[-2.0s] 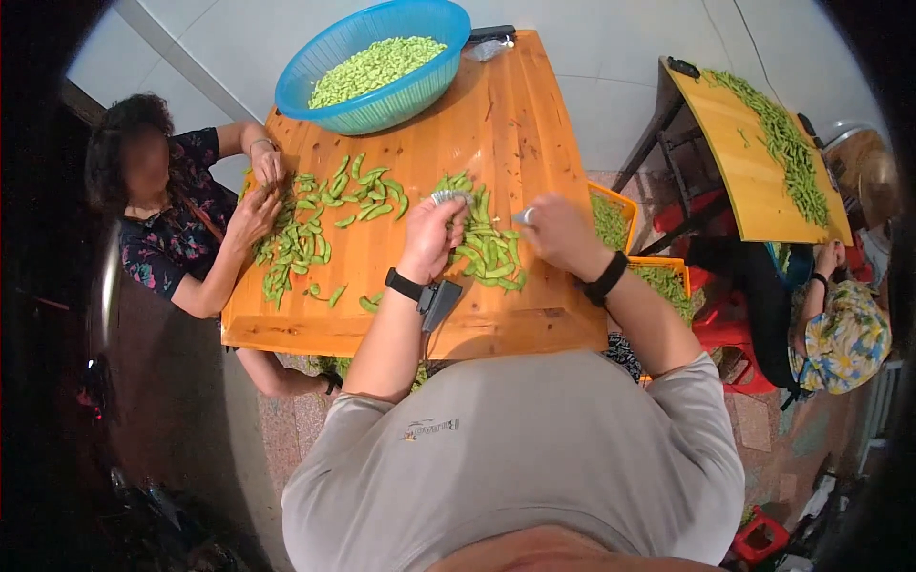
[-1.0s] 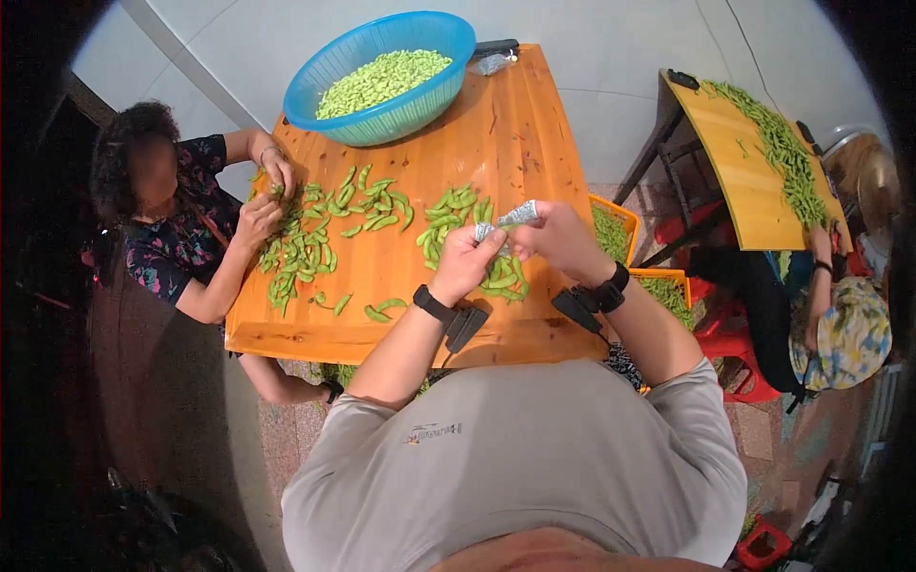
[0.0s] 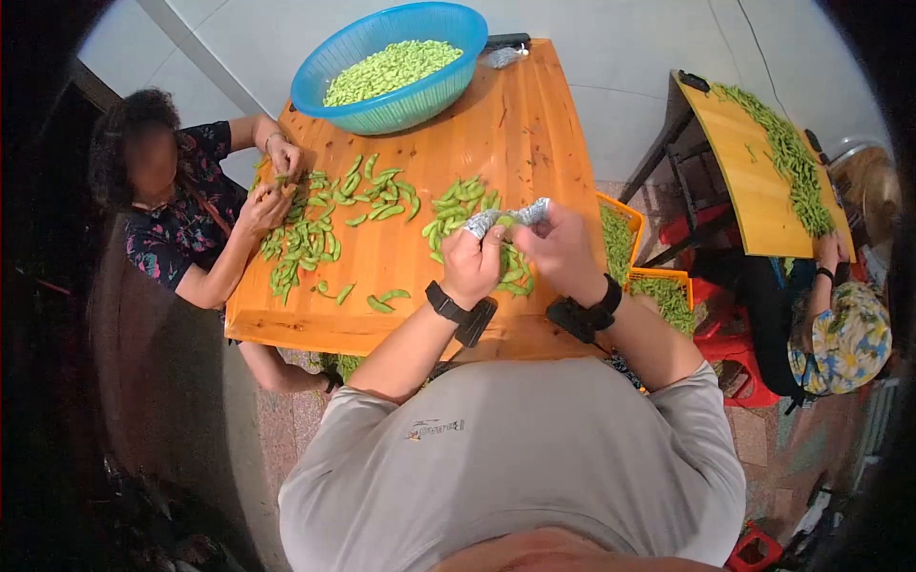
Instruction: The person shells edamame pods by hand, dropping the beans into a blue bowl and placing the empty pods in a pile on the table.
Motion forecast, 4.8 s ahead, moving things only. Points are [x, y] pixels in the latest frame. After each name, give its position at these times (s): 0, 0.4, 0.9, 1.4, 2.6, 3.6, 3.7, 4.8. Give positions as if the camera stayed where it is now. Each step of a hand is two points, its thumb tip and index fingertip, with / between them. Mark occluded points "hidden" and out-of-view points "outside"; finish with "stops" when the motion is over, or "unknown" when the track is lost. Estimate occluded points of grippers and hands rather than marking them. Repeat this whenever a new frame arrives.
left hand: [501, 226]/[500, 217] [488, 221]/[498, 225] [490, 213]/[499, 222] [453, 196]/[459, 196] [461, 203]/[477, 203] [390, 45]/[405, 48] [392, 39]/[398, 42] [509, 214]/[520, 217]
right hand: [515, 230]/[519, 233] [511, 240]/[516, 237] [529, 220]/[534, 218] [521, 191]/[520, 188] [598, 222]/[597, 215] [517, 217]/[519, 203] [514, 220]/[515, 207] [531, 212]/[525, 202]

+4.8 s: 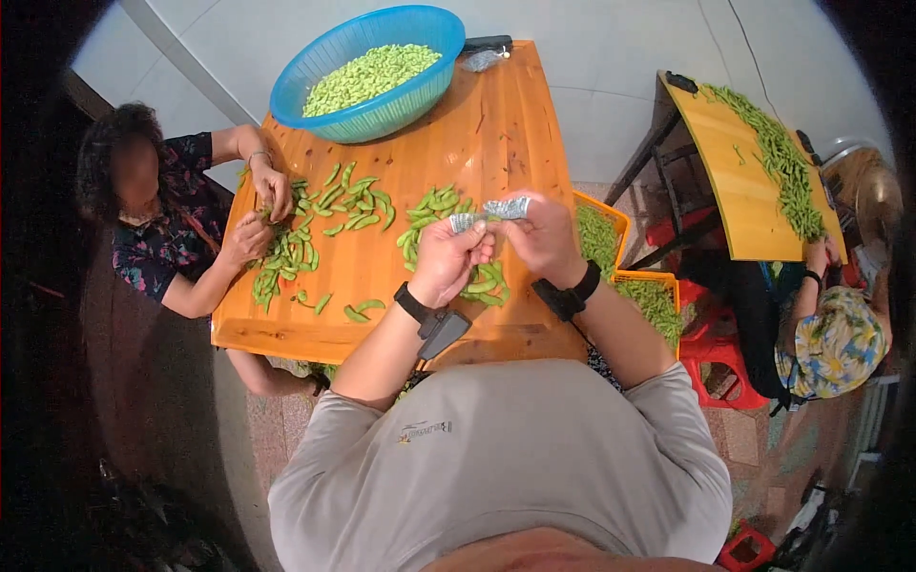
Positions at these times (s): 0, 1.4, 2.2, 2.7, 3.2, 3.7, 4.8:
green edamame pod: [487, 217] [485, 219] [484, 221] [491, 238] [511, 233] [575, 206] hidden
left hand: [481, 223]/[492, 227] [477, 214]/[490, 221] [478, 220]/[496, 224] [490, 231]/[504, 235] [498, 239]/[503, 252] [472, 227]/[485, 226] [484, 224]/[495, 230]
right hand: [503, 222]/[497, 212] [496, 220]/[491, 212] [497, 221]/[489, 211] [498, 228]/[494, 224] [512, 236]/[512, 227] [587, 222]/[590, 207] [499, 222]/[496, 213]

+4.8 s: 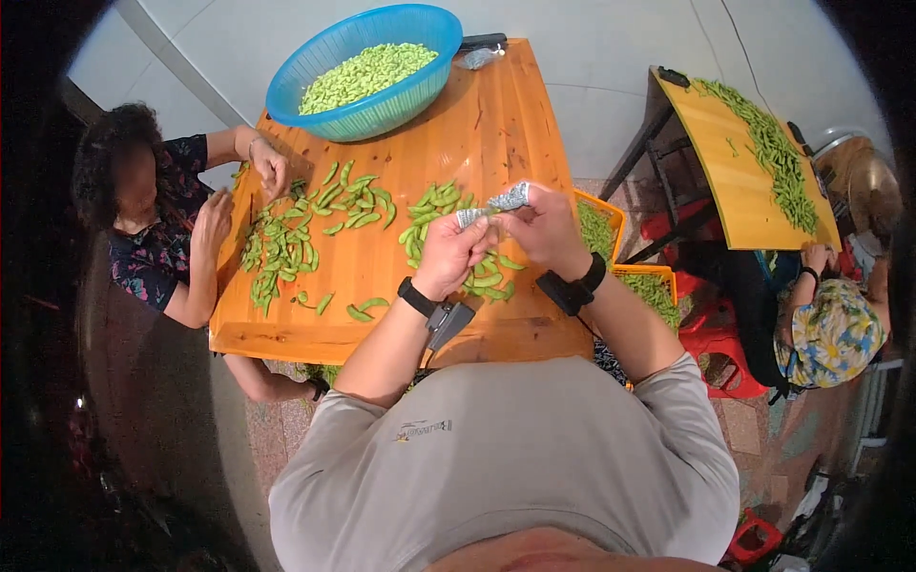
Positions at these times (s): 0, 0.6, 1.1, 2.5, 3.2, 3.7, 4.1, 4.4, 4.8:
left hand: [486, 219]/[497, 225] [486, 218]/[484, 214] [485, 217]/[482, 211] [468, 219]/[471, 225] [470, 214]/[474, 207] [480, 222]/[487, 224] [480, 217]/[494, 221] [486, 223]/[501, 227] [486, 220]/[487, 211]

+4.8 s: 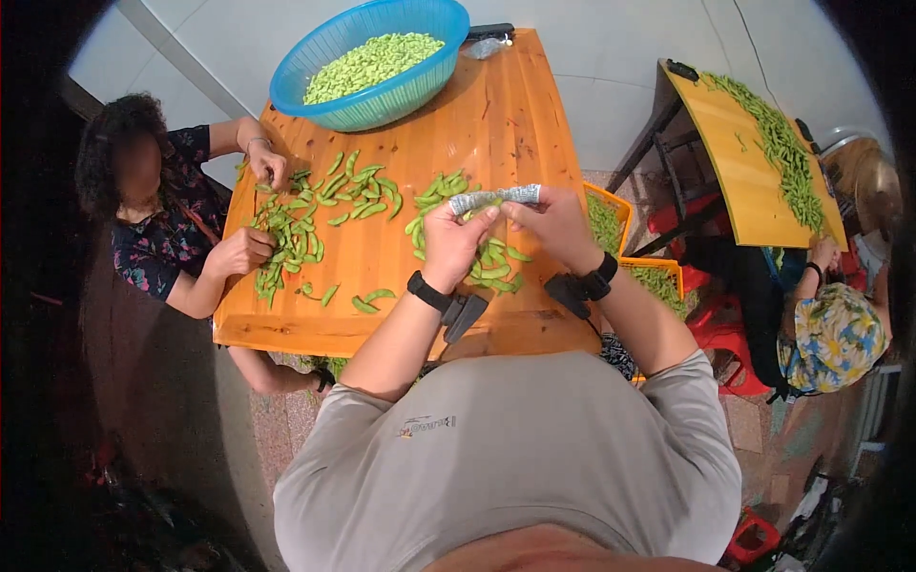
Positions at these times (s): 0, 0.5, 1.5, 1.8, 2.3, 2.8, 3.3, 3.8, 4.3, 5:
green edamame pod: [494, 203] [488, 204] [494, 210] [582, 180] hidden hidden hidden hidden hidden hidden
left hand: [494, 211]/[495, 201] [486, 209]/[488, 202] [490, 217]/[502, 216] [467, 197]/[493, 198] [447, 180]/[486, 181] [463, 184]/[499, 191] [489, 191]/[495, 185] [518, 213]/[519, 208] [515, 217]/[519, 220] [508, 216]/[504, 216]
right hand: [509, 208]/[504, 203] [502, 206]/[498, 200] [508, 204]/[502, 201] [585, 181]/[583, 171] [514, 233]/[517, 221] [489, 219]/[491, 210] [541, 248]/[539, 235] [532, 208]/[533, 205] [527, 216]/[519, 214] [519, 210]/[516, 209]

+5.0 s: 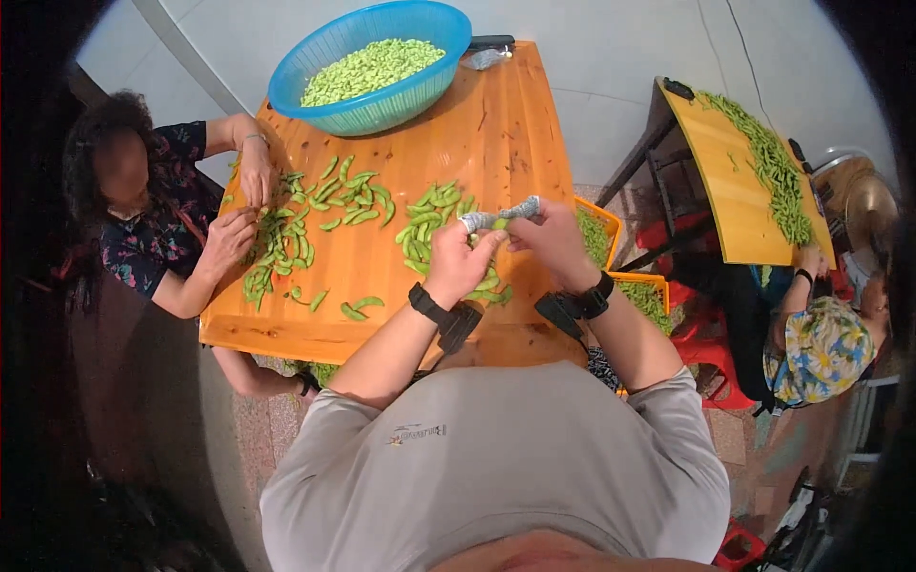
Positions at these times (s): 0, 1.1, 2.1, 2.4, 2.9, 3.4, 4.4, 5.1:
green edamame pod: hidden hidden hidden hidden [523, 208] [521, 206] [503, 202] [506, 194]
handful of shelled green beans: hidden hidden [453, 225] hidden hidden hidden [494, 233] [497, 231]
left hand: [500, 229]/[495, 228] [411, 188]/[419, 188] [444, 185]/[463, 203] [447, 194]/[450, 198] [515, 207]/[524, 218] [521, 212]/[528, 224] [491, 197]/[508, 209] [498, 199]/[506, 212]
right hand: [510, 223]/[507, 222] [557, 202]/[558, 187] [465, 207]/[465, 194] [484, 210]/[479, 204] [526, 206]/[523, 192] [534, 203]/[525, 198] [514, 196]/[514, 186] [511, 196]/[507, 187]

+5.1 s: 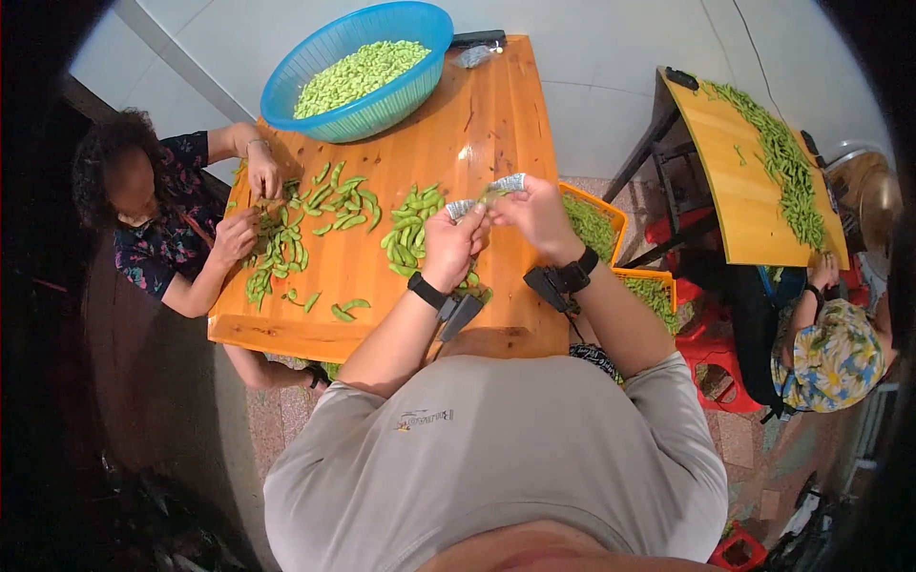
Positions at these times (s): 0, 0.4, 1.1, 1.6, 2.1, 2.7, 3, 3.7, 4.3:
green edamame pod: hidden hidden hidden hidden hidden [475, 205] [493, 219] [490, 223] [480, 205]
handful of shelled green beans: [478, 235] [479, 234] [437, 217] [409, 206] [392, 206] hidden hidden hidden hidden
left hand: [480, 203]/[488, 216] [480, 205]/[491, 222] [483, 208]/[491, 220] [404, 188]/[411, 182] [382, 182]/[389, 177] [457, 192]/[468, 200] [483, 212]/[493, 218] [485, 216]/[497, 231] [481, 212]/[483, 214]
right hand: [492, 199]/[490, 190] [494, 209]/[489, 195] [493, 217]/[498, 213] [535, 203]/[527, 180] [438, 204]/[435, 201] [481, 192]/[481, 186] [493, 210]/[495, 198] [497, 207]/[493, 210] [496, 218]/[498, 210]

